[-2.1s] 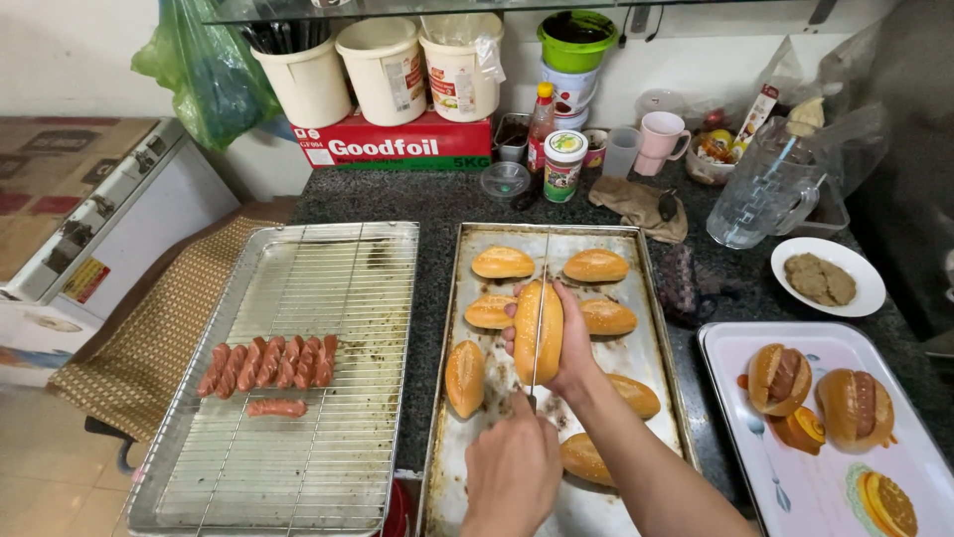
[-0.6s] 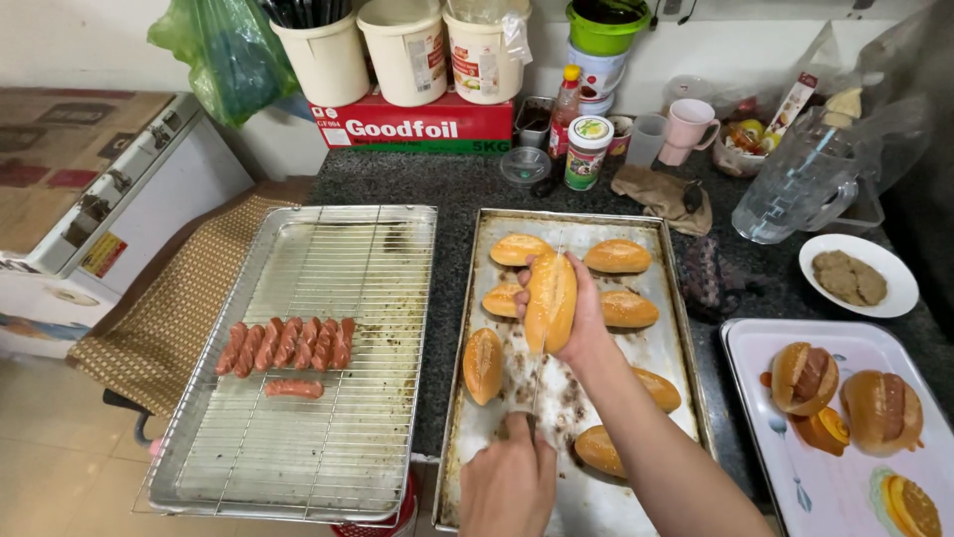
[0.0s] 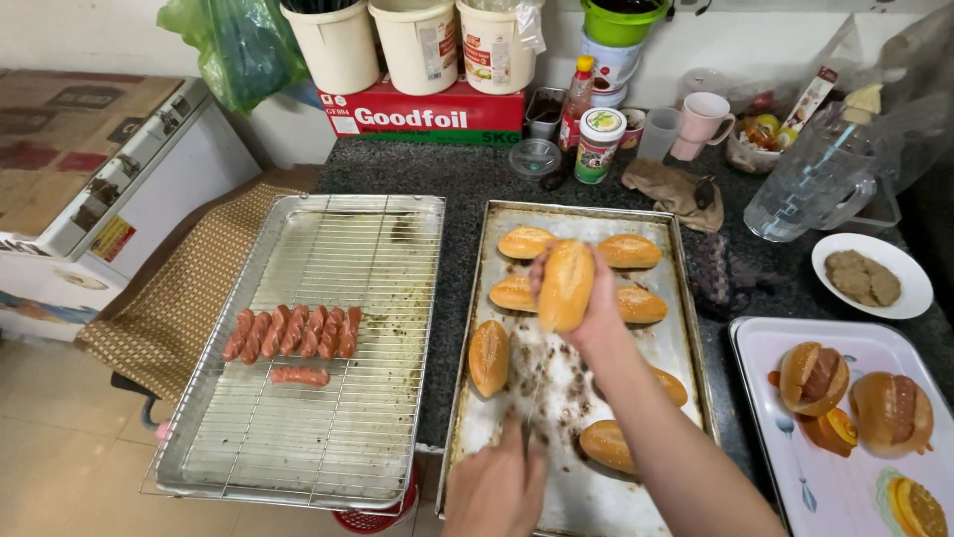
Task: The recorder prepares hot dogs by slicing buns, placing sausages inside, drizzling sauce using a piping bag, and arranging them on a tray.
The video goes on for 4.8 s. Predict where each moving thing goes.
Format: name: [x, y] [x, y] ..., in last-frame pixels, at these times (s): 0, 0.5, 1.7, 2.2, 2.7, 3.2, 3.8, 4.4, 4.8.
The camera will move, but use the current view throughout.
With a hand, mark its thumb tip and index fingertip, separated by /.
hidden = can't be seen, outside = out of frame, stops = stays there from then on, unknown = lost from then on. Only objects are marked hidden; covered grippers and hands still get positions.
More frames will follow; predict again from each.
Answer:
long serrated knife: [532, 400] [429, 365] [524, 353] [624, 335] [681, 299] [640, 316] [625, 316] [608, 327] [602, 367]
golden bread bun: [565, 286] [535, 353] stops
golden bread bun: [663, 388] [663, 388] [644, 408] [687, 320] [677, 329] [642, 338] [627, 341] [611, 342] [612, 332]
left hand: [528, 450]/[521, 435] [403, 470]/[414, 459] [510, 449]/[511, 436] [627, 410]/[611, 398] [674, 398]/[645, 393] [634, 420]/[615, 418] [624, 424]/[604, 427] [611, 428]/[593, 431] [606, 445]/[588, 445]
right hand: [588, 239]/[554, 242] [550, 312]/[544, 320] [620, 389]/[627, 396] [690, 279]/[640, 279] [689, 272]/[636, 278] [656, 282]/[610, 286] [641, 283]/[598, 289] [630, 284]/[583, 291] [626, 275]/[586, 279]

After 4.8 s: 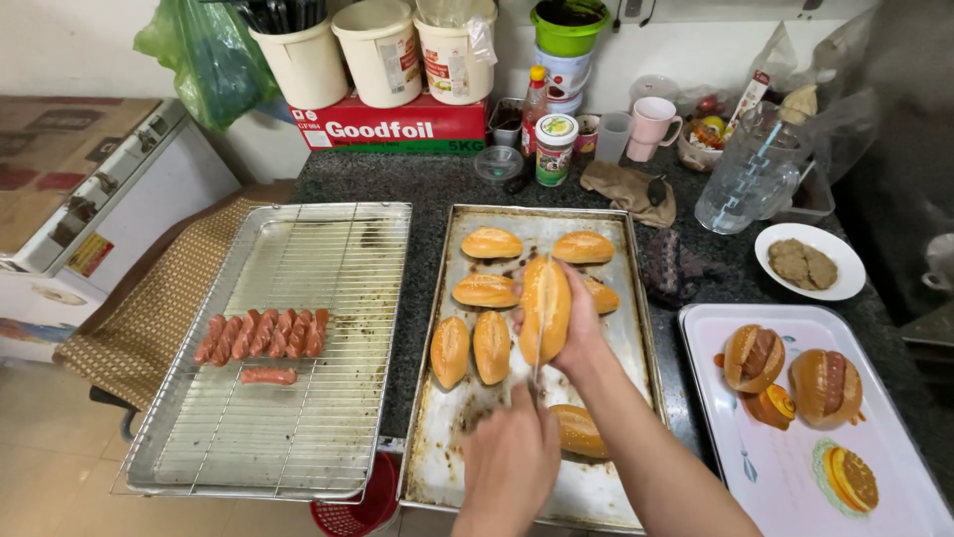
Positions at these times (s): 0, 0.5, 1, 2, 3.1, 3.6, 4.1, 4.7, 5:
long serrated knife: [540, 343] [537, 358] [541, 390] [460, 357] [572, 291] [593, 287] [579, 300] [567, 319] [568, 331]
golden bread bun: [544, 309] [545, 303] [568, 289] [530, 354] stops
golden bread bun: [578, 431] [578, 431] [578, 431] [578, 431] [592, 315] [582, 315] [573, 319] [566, 328] [569, 321]
left hand: [543, 415]/[529, 417] [543, 422]/[524, 419] [536, 459]/[526, 452] [440, 458]/[445, 440] [555, 399]/[551, 408] [582, 385]/[562, 381] [572, 395]/[560, 400] [562, 411]/[549, 417] [561, 414]/[545, 409]
right hand: [564, 260]/[528, 266] [564, 257]/[530, 263] [592, 247]/[552, 252] [558, 353]/[569, 355] [629, 271]/[572, 280] [612, 272]/[567, 279] [599, 276]/[559, 282] [587, 283]/[550, 289] [590, 277]/[553, 283]

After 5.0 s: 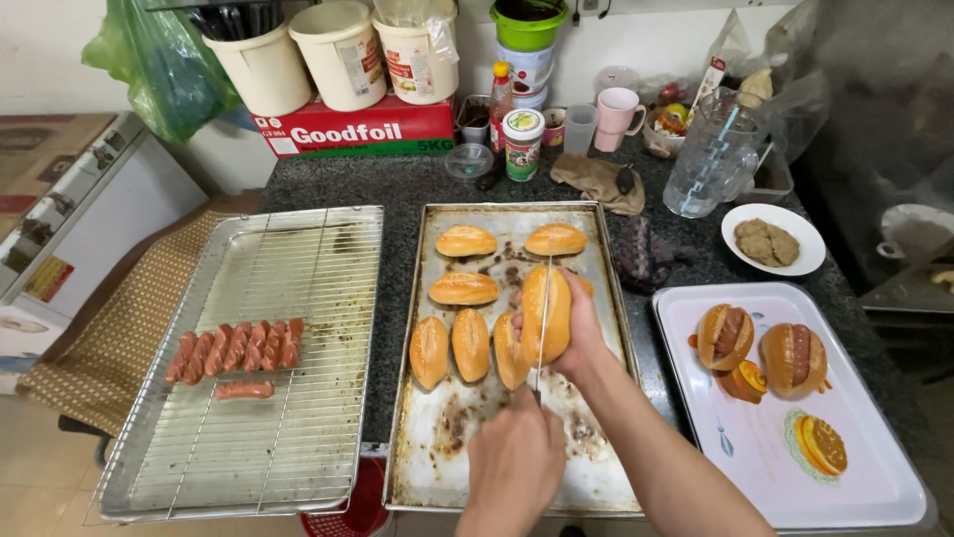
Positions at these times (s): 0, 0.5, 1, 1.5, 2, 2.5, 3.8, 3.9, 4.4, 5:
long serrated knife: [544, 325] [542, 334] [539, 360] [543, 378] [547, 372] [426, 385] [398, 319] stops
golden bread bun: [546, 315] [546, 308] [546, 307] [557, 302] [558, 299] [590, 278] [491, 322] [478, 326] [440, 355] [400, 346]
left hand: [542, 409]/[526, 405] [542, 419]/[532, 424] [544, 426]/[526, 423] [546, 447]/[527, 446] [551, 441]/[529, 433] [411, 495]/[394, 463] [455, 321]/[443, 299] [474, 331]/[454, 289] [429, 364]/[408, 322] [230, 401]/[239, 377]
right hand: [564, 269]/[529, 278] [567, 263]/[530, 269] [564, 267]/[528, 271] [571, 262]/[537, 267] [571, 258]/[539, 263] [603, 250]/[589, 249] [492, 309]/[502, 298] [479, 319]/[493, 300] [450, 343]/[450, 326] [407, 329]/[419, 328]

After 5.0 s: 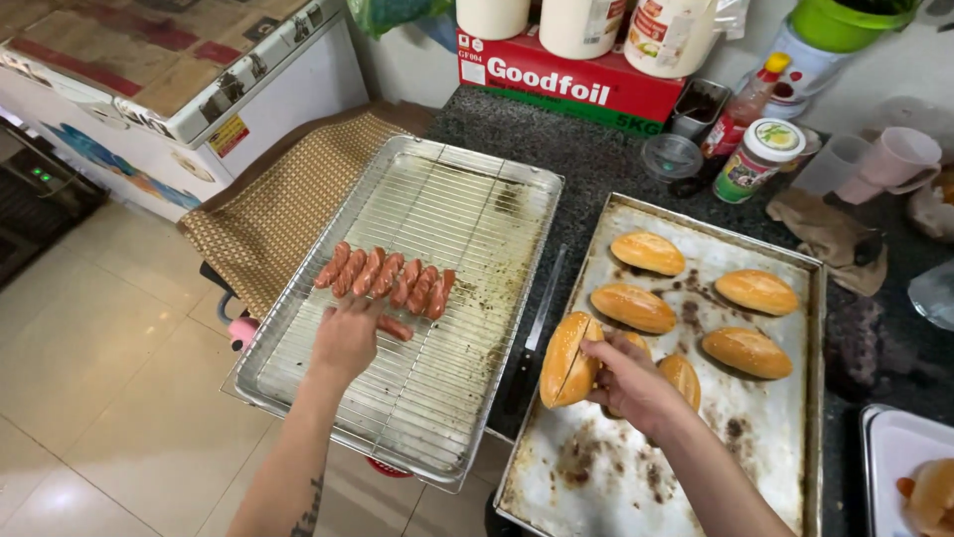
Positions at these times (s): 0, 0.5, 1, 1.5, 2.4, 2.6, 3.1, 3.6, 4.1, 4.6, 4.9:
golden bread bun: [678, 382] [678, 382] [678, 382] [678, 382] [678, 382] [678, 382] [678, 382] [678, 382] [672, 399] [665, 403] [678, 401]
golden bread bun: [569, 359] [545, 355] [621, 396] [744, 442] [843, 483] [836, 479] [781, 472] [783, 464] stops
scored sausage: [391, 327] [404, 333] [628, 393] [751, 442] [846, 479] [838, 472] [784, 468] [788, 462] [793, 455] stops
scored sausage: [440, 294] [440, 294] [440, 294] [440, 294] [440, 294] [440, 294] [440, 294] [440, 294] [452, 286] [488, 300] [646, 377]
left hand: [368, 328]/[381, 307] [392, 352]/[390, 348] [615, 407]/[609, 396] [741, 465]/[717, 432] [831, 488]/[803, 500] [808, 457]/[787, 439] [778, 461]/[741, 446] [542, 349]/[528, 337] [445, 306]/[432, 298] [490, 318]/[476, 324] [631, 395]/[630, 392]
right hand: [583, 344]/[585, 341] [554, 342]/[558, 337] [638, 394]/[629, 360] [758, 446]/[736, 410] [859, 472]/[818, 434] [853, 458]/[826, 436] [797, 457]/[787, 449] [721, 383]/[722, 382] [683, 374]/[703, 384] [667, 393]/[688, 388] [692, 400]/[687, 383]

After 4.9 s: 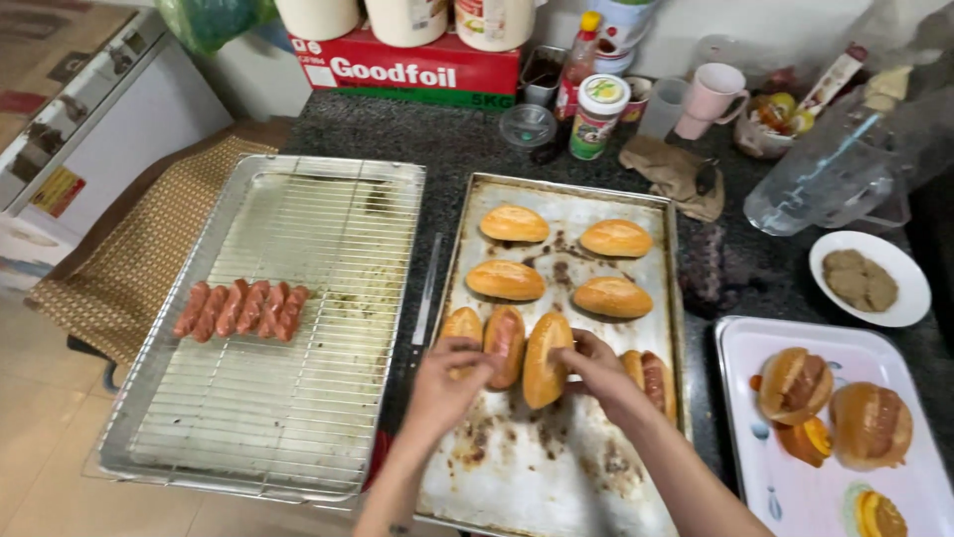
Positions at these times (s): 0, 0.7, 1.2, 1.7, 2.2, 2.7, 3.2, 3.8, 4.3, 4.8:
golden bread bun: [501, 343] [501, 343] [501, 343] [501, 343] [501, 343] [506, 341] [499, 343] [500, 354] [528, 353] [531, 356]
golden bread bun: [546, 359] [575, 359] [577, 362] [586, 377] [597, 381] stops
scored sausage: [501, 348] [575, 354] [576, 354] [590, 371] [600, 372] stops
scored sausage: [291, 312] [291, 312] [291, 312] [291, 312] [291, 312] [291, 312] [307, 301] [503, 351] [531, 350] [529, 350]
left hand: [492, 368]/[494, 365] [576, 386]/[559, 371] [562, 370]/[550, 359] [571, 370]/[565, 368] [517, 376]/[515, 356] [294, 315]/[281, 319] [310, 319]/[293, 319] [494, 368]/[501, 366] [534, 383]/[518, 373] [536, 370]/[509, 371]
right hand: [556, 356]/[558, 339] [585, 373]/[581, 337] [593, 363]/[589, 333] [602, 374]/[609, 356] [593, 324]/[599, 306] [508, 321]/[536, 315] [498, 332]/[528, 324] [511, 354]/[520, 324] [546, 366]/[550, 327] [551, 357]/[547, 326]

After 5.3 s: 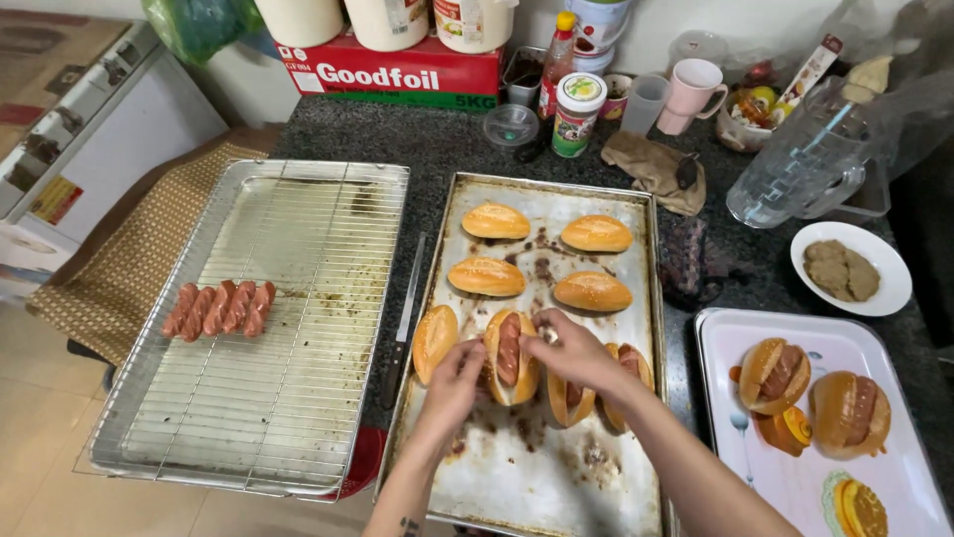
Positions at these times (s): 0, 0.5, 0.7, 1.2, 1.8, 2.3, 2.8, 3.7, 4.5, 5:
golden bread bun: [434, 343] [434, 343] [434, 343] [423, 329] [422, 325] [433, 339] [460, 340] [462, 356] [485, 368] [586, 416]
golden bread bun: [511, 357] [518, 372] [518, 372] [518, 372] [518, 372] [518, 372] [518, 372] [518, 372] [536, 376] [628, 419]
scored sausage: [508, 349] [524, 360] [524, 360] [524, 360] [524, 360] [524, 360] [524, 360] [524, 360] [540, 373] [626, 412]
scored sausage: [259, 309] [259, 309] [259, 309] [258, 291] [289, 287] [440, 335] [458, 334] [462, 349] [485, 363] [583, 409]
left hand: [483, 348]/[486, 344] [484, 364]/[477, 345] [367, 331]/[358, 320] [258, 304]/[242, 309] [296, 300]/[292, 313] [438, 350]/[443, 349] [463, 355]/[450, 358] [441, 361]/[443, 350] [482, 394]/[470, 346] [852, 507]/[851, 459]
right hand: [525, 339]/[538, 326] [526, 323]/[537, 326] [494, 310]/[502, 297] [430, 313]/[465, 312] [428, 321]/[456, 312] [455, 338]/[454, 316] [476, 343]/[477, 322] [475, 345]/[492, 336] [551, 377]/[553, 339] outside/[914, 438]

